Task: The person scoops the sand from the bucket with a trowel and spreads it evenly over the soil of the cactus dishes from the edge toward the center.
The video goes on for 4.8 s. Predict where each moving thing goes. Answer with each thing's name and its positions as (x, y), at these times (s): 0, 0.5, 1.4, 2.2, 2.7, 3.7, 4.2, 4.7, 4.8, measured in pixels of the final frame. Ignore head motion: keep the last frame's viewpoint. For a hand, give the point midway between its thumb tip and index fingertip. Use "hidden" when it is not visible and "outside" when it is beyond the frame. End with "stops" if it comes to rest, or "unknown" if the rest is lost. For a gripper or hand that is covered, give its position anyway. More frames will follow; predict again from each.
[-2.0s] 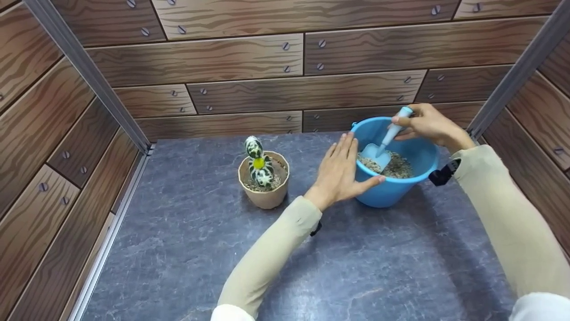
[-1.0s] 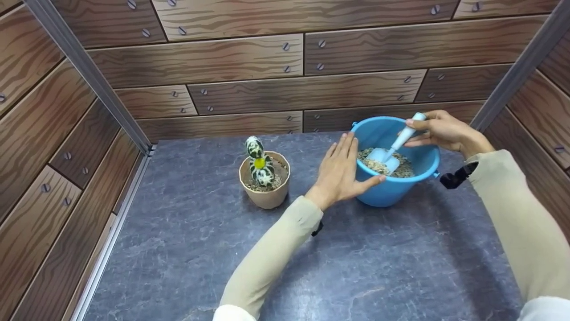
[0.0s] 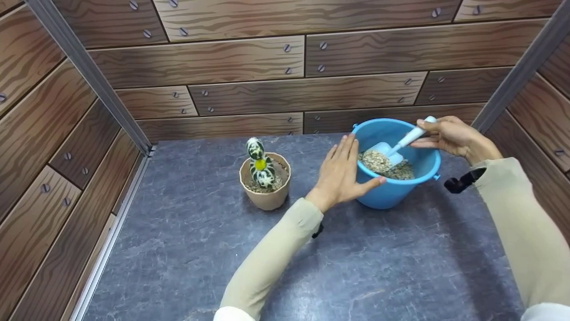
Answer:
light blue plastic trowel: (399, 146) (401, 144) (403, 135) (390, 134) (380, 134) (359, 130) (347, 132) (334, 135) (332, 135)
left hand: (375, 163) (374, 163) (357, 167) (319, 173) (305, 177) (280, 186) (266, 187) stops
right hand: (419, 132) (424, 130) (430, 122) (417, 119) (407, 118) (386, 115) (373, 117) (360, 119) (358, 119)

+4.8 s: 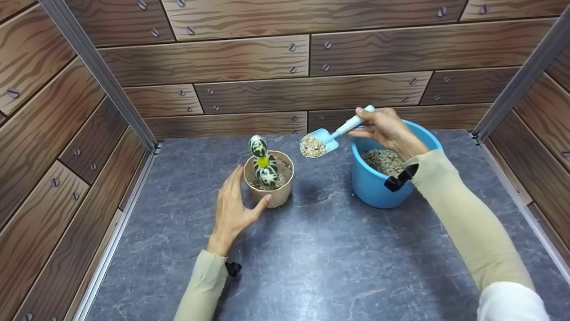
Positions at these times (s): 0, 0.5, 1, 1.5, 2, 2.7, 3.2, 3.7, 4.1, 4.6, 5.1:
light blue plastic trowel: (336, 134) (327, 135) (320, 139) (317, 140) (314, 142) (310, 143) stops
right hand: (361, 118) (353, 120) (345, 124) (341, 125) (339, 126) (333, 126) (330, 128) stops

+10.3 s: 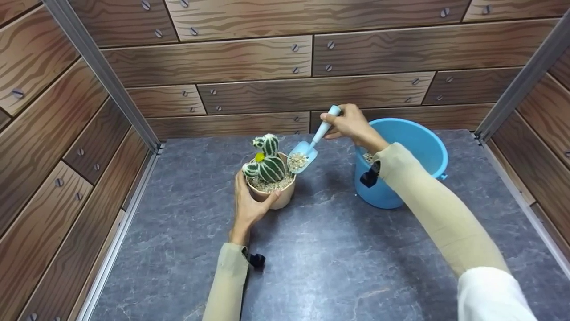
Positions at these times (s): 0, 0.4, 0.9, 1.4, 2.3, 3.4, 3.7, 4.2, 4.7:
light blue plastic trowel: (314, 142) (314, 142) (315, 141) (314, 141) (311, 146) (317, 141) (319, 140) (326, 133) (345, 122)
right hand: (330, 125) (330, 124) (330, 124) (330, 124) (325, 128) (330, 123) (333, 122) (344, 114) (368, 102)

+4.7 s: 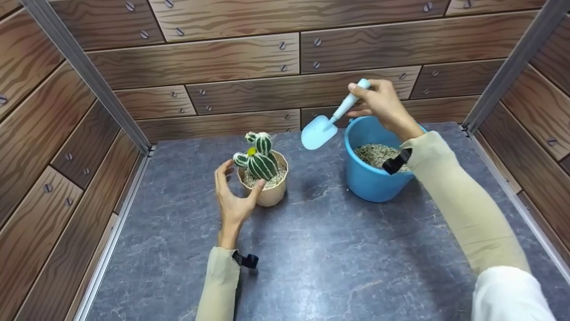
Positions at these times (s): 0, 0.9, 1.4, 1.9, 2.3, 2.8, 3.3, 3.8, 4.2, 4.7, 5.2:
light blue plastic trowel: (334, 118) (364, 111) (377, 111) (388, 111) (394, 114) (390, 118) (394, 127) (398, 133) (396, 137) stops
left hand: (258, 175) (300, 177) (330, 172) (350, 162) (367, 154) stops
right hand: (355, 97) (389, 90) (402, 91) (411, 93) (412, 96) (394, 111) (396, 120) stops

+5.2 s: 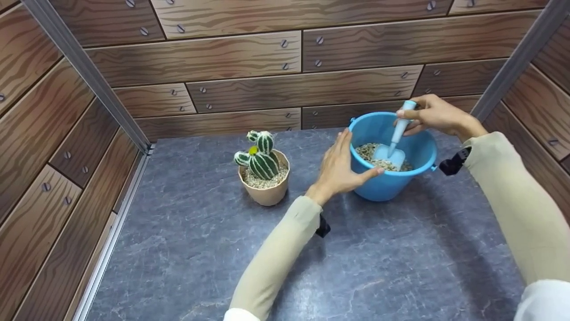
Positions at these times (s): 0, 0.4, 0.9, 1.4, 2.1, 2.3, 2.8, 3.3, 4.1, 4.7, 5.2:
light blue plastic trowel: (395, 139) (396, 139) (395, 140) (395, 140) (401, 137) (401, 137) (397, 132) (389, 127) (373, 127) (368, 126) (354, 127)
right hand: (401, 123) (405, 121) (410, 121) (413, 122) (423, 121) (424, 120) (420, 116) (413, 111) (398, 110) (395, 109) (380, 110)

